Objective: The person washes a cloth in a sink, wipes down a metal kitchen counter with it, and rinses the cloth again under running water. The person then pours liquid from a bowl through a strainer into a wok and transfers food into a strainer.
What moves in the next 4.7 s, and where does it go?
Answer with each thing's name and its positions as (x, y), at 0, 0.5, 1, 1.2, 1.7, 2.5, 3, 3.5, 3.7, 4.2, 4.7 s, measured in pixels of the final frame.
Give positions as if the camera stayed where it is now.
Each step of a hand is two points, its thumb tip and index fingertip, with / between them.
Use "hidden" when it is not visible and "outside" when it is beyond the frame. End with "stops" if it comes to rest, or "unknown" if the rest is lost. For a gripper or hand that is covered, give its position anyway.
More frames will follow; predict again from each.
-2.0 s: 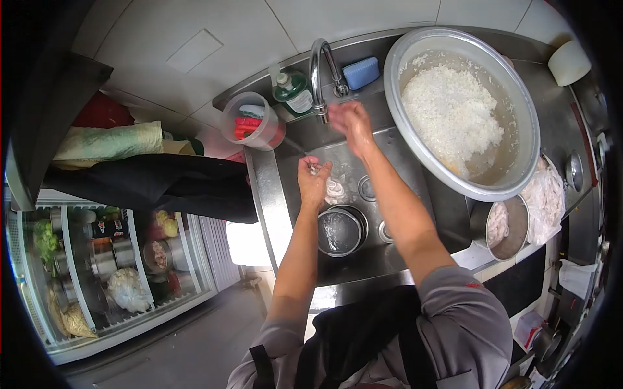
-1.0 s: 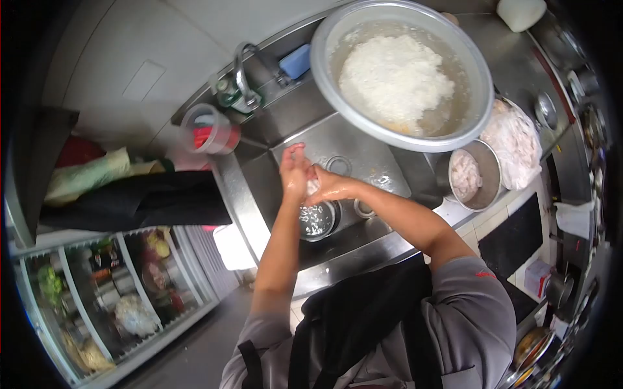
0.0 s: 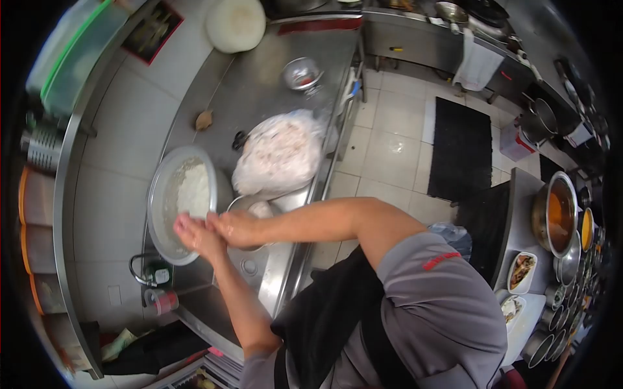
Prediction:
white cloth with pink marks: (209, 224) (389, 122) (490, 124) (542, 115) (538, 61) stops
fine mesh strainer with metal handle: hidden outside outside outside outside outside outside (474, 1) (480, 6) (481, 6) (485, 10)
wire skimmer with wooden handle: hidden outside outside outside outside outside outside (474, 1) (479, 6) (480, 6) (485, 10)
left hand: (184, 215)/(187, 214) (388, 105)/(387, 102) (434, 98)/(428, 100) (408, 98)/(404, 104) outside/(402, 5) outside outside (478, 1)/(477, 4) (479, 0)/(478, 3) outside/(472, 3) outside
right hand: (219, 240)/(216, 221) (402, 124)/(403, 114) (488, 114)/(500, 113) (536, 95)/(540, 101) (535, 42)/(539, 47) (504, 71)/(503, 73) (520, 79)/(517, 78) (510, 80)/(509, 82) (511, 77)/(510, 77) (505, 49)/(503, 53) outside

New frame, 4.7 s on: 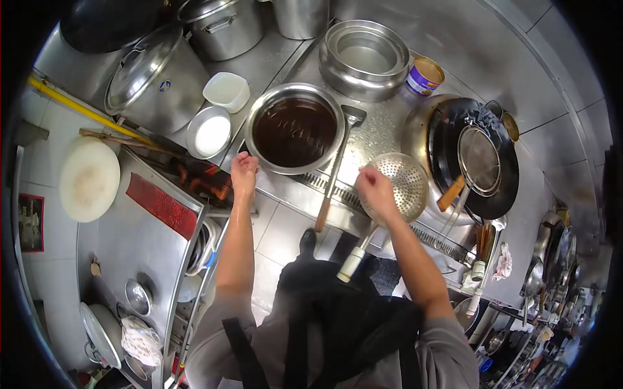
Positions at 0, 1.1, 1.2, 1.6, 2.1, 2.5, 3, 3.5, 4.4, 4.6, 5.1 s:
large steel oil bowl: (295, 129) (322, 109) (348, 107) (486, 160) (519, 206) (523, 207) (532, 204) (535, 193) (540, 166) (541, 165) (539, 160)
left hand: (254, 158)/(248, 153) (266, 118)/(257, 118) (289, 110)/(279, 109) (461, 142)/(453, 136) (504, 192)/(502, 193) (511, 199)/(510, 201) (514, 199)/(515, 203) (510, 197)/(512, 200) (515, 194)/(516, 197) (515, 193)/(516, 196) (511, 190)/(511, 195)
right hand: (361, 179)/(361, 172) (381, 124)/(388, 124) (412, 128)/(419, 128) (533, 191)/(534, 194) (552, 216)/(553, 220) (557, 209)/(557, 213) (567, 195)/(566, 200) (568, 176)/(567, 181) (563, 139)/(565, 139) (565, 138)/(565, 135) (559, 130)/(561, 127)

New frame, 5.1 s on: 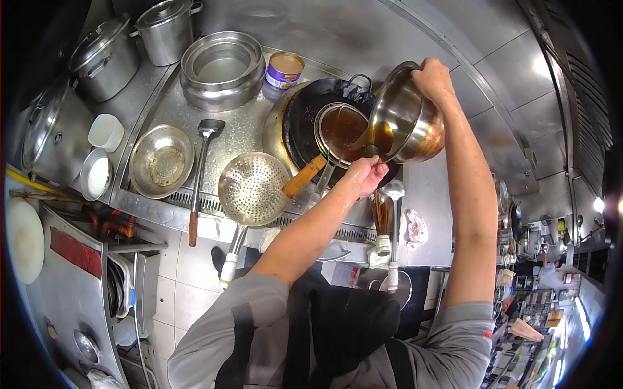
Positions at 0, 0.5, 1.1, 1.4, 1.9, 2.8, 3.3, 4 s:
fine mesh strainer with metal handle: (343, 133) (343, 133) (343, 133) (343, 133) (358, 140) (300, 112) (127, 171) (132, 175)
wire skimmer with wooden handle: (343, 132) (343, 132) (343, 132) (343, 132) (359, 138) (301, 108) (129, 162) (128, 175)
large steel oil bowl: (407, 114) (308, 96) (155, 156) stops
left hand: (378, 154)/(379, 159) (256, 127)/(251, 130) (126, 184)/(125, 187) (165, 158)/(163, 153) (319, 192)/(318, 192) (265, 218)/(263, 215) (152, 247)/(153, 248) (148, 251)/(148, 246)
right hand: (419, 72)/(424, 69) (376, 85)/(375, 85) (186, 148)/(190, 145) (206, 188)/(217, 192) (326, 218)/(324, 213) (322, 234)/(314, 229) (185, 253)/(187, 254) (186, 248)/(187, 250)

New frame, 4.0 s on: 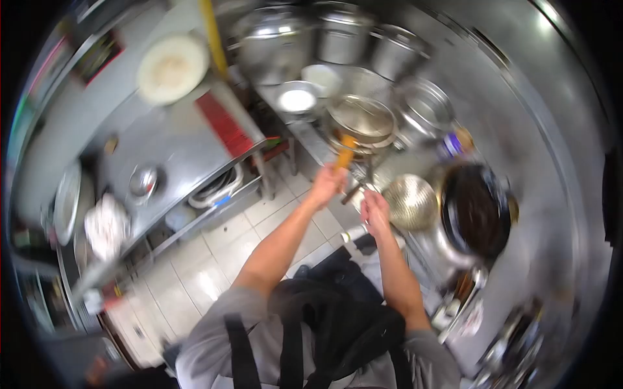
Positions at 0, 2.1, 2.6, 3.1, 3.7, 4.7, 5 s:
wire skimmer with wooden handle: (362, 118) hidden hidden hidden (378, 129) (473, 157) (505, 192)
small steel bowl: hidden outside hidden hidden (167, 349) (380, 86) (297, 152)
pale food pieces: hidden outside hidden hidden (169, 349) (471, 160) (506, 198)

